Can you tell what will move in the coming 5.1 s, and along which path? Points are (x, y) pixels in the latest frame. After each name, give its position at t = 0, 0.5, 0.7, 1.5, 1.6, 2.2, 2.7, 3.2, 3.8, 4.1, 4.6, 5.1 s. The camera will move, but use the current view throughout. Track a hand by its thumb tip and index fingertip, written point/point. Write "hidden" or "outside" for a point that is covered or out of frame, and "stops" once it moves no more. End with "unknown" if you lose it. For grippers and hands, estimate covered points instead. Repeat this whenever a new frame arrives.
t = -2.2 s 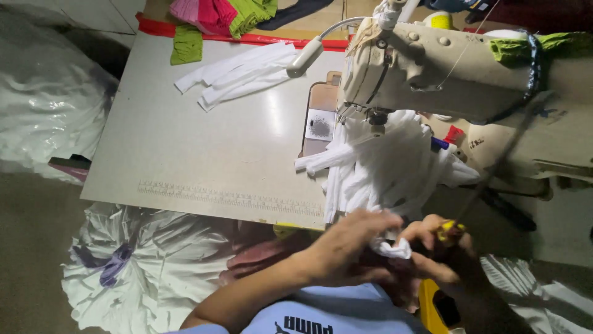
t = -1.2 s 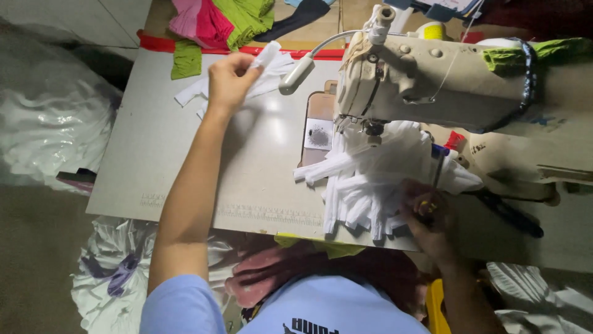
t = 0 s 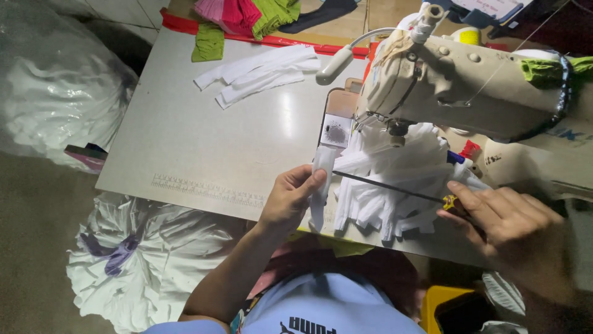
long screwdriver with yellow and black handle: (422, 197) (420, 195) (423, 196) (442, 203) (443, 203) (443, 214) (448, 207) (440, 206) (442, 204) (442, 205) (444, 205) (437, 200)
white fabric strip: (321, 184) (320, 184) (320, 185) (328, 184) (329, 184) (359, 199) (334, 168) (331, 182) (329, 181) (331, 182) (369, 193) (355, 187)
left hand: (322, 174)/(330, 176) (322, 174)/(330, 176) (325, 176)/(329, 181) (335, 179)/(340, 179) (336, 179)/(342, 179) (362, 210)/(366, 206) (336, 158)/(349, 157) (334, 168)/(341, 163) (332, 172)/(337, 163) (337, 176)/(340, 164) (369, 205)/(371, 197) (352, 185)/(349, 181)
right hand: (440, 214)/(452, 183) (442, 214)/(452, 182) (444, 211)/(456, 182) (467, 220)/(480, 189) (467, 221)/(480, 189) (464, 228)/(472, 200) (470, 225)/(481, 195) (462, 225)/(476, 196) (465, 222)/(479, 193) (465, 225)/(479, 196) (472, 220)/(480, 191) (461, 216)/(469, 190)

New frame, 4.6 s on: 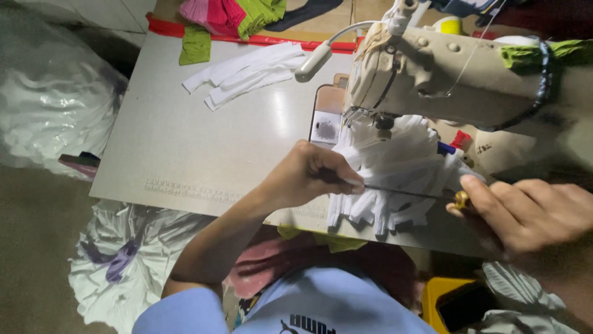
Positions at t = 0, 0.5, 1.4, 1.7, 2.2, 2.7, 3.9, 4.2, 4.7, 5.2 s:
long screwdriver with yellow and black handle: (431, 196) (425, 191) (425, 200) (397, 201) (362, 200) (340, 201) (320, 199) (337, 199) (337, 192) (373, 205)
white fabric strip: (354, 186) (341, 181) (374, 183) (345, 173) (315, 159) (309, 145) (207, 149) (207, 149) (253, 141) (289, 172)
left hand: (356, 199)/(357, 190) (338, 180)/(335, 176) (368, 187)/(371, 182) (342, 160)/(351, 157) (302, 151)/(336, 169) (324, 163)/(342, 170) (214, 140)/(244, 122) (148, 149)/(159, 157) (258, 135)/(270, 133) (291, 177)/(300, 162)
right hand: (458, 209)/(465, 180) (448, 205)/(456, 180) (441, 223)/(453, 196) (409, 222)/(416, 202) (375, 218)/(377, 202) (355, 216)/(345, 225) (333, 227)/(322, 224) (346, 224)/(335, 224) (349, 217)/(339, 211) (390, 231)/(386, 208)

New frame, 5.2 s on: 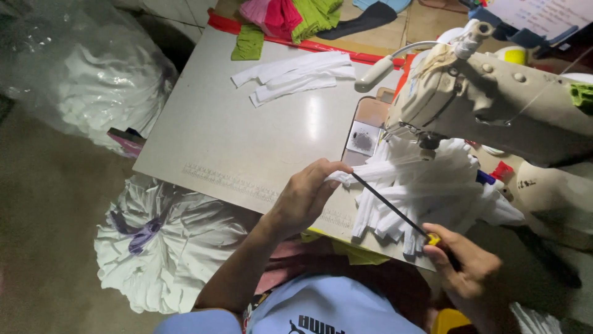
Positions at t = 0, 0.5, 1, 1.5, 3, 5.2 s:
long screwdriver with yellow and black handle: (410, 223) (431, 236) (437, 226) (374, 161) outside hidden
white fabric strip: (341, 177) (348, 190) (326, 177) (322, 204) (565, 227) hidden
left hand: (337, 182)/(348, 169) (348, 197)/(359, 188) (323, 187)/(330, 198) (330, 198)/(335, 214) (339, 248)/(327, 256) (349, 180)/(354, 174)
right hand: (426, 251)/(423, 228) (450, 261)/(453, 236) (454, 245)/(430, 239) (330, 195)/(353, 200) outside unknown

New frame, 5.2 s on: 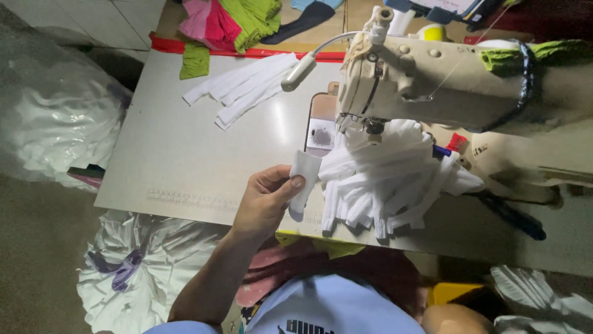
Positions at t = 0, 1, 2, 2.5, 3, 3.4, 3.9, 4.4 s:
long screwdriver with yellow and black handle: hidden (415, 203) (422, 206) (432, 199) (426, 202) (426, 203) (428, 208) (434, 203)
white fabric strip: (302, 181) (308, 200) (310, 205) (304, 179) (314, 187) (314, 189) (313, 204) (330, 210)
left hand: (302, 181)/(307, 174) (304, 188)/(312, 186) (324, 200)/(327, 203) (301, 177)/(307, 171) (310, 185)/(318, 175) (313, 185)/(319, 177) (324, 201)/(327, 192) (335, 201)/(352, 185)

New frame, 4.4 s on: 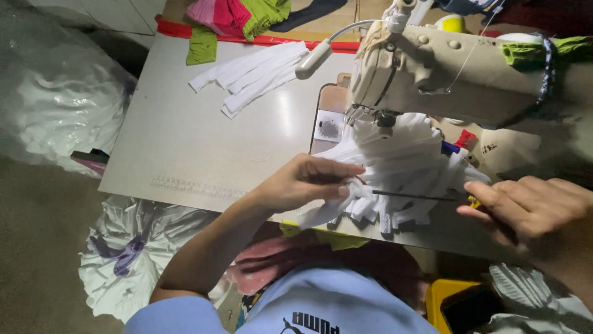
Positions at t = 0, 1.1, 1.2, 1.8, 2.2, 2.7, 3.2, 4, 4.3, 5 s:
long screwdriver with yellow and black handle: (443, 199) (449, 199) (443, 200) (370, 200) (344, 206) (335, 207) (358, 190) (373, 213) (411, 203) (411, 203)
white fabric strip: (338, 202) (388, 189) (359, 179) (322, 154) (310, 151) (308, 147) (319, 87) (294, 111) (313, 147) (335, 179)
left hand: (343, 193)/(361, 178) (396, 183)/(395, 190) (382, 172)/(377, 188) (292, 152)/(319, 166) (293, 145)/(321, 151) (297, 147)/(330, 146) (333, 153)/(354, 171) (326, 94)/(328, 99) (315, 152)/(319, 145) (341, 192)/(326, 184)
right hand: (461, 206)/(471, 188) (466, 213)/(473, 189) (455, 219)/(462, 193) (379, 221)/(380, 203) (353, 225)/(349, 215) (346, 222)/(330, 229) (369, 213)/(353, 220) (383, 241)/(372, 227) (426, 226)/(427, 201) (427, 216)/(434, 190)

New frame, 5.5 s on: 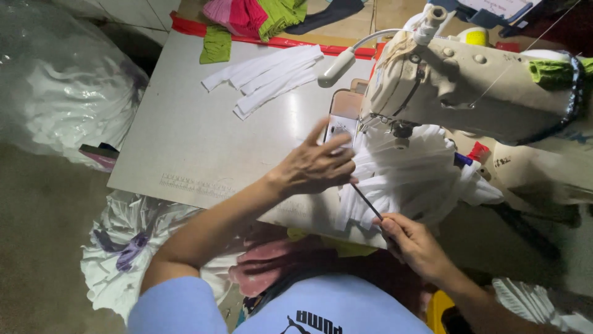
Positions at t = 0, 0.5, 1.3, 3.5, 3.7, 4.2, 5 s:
long screwdriver with yellow and black handle: (372, 207) (354, 216) (343, 209) (425, 244) (515, 220) (503, 177) (380, 202)
white fabric strip: (331, 164) (317, 142) (309, 145) (383, 248) (405, 219) (423, 173) hidden
white fabric strip: (274, 94) (274, 94) (274, 94) (274, 94) (274, 94) (272, 92) (292, 156)
left hand: (354, 183)/(336, 172) (315, 153)/(336, 172) (299, 145)/(322, 165) (374, 268)/(385, 232) (335, 238)/(322, 242) (297, 88)/(293, 86) (313, 156)/(298, 152)
right hand: (385, 225)/(371, 227) (361, 237)/(353, 227) (352, 228)/(340, 226) (395, 251)/(409, 250) (450, 210)/(488, 225) (427, 174)/(454, 178) (364, 197)/(372, 198)

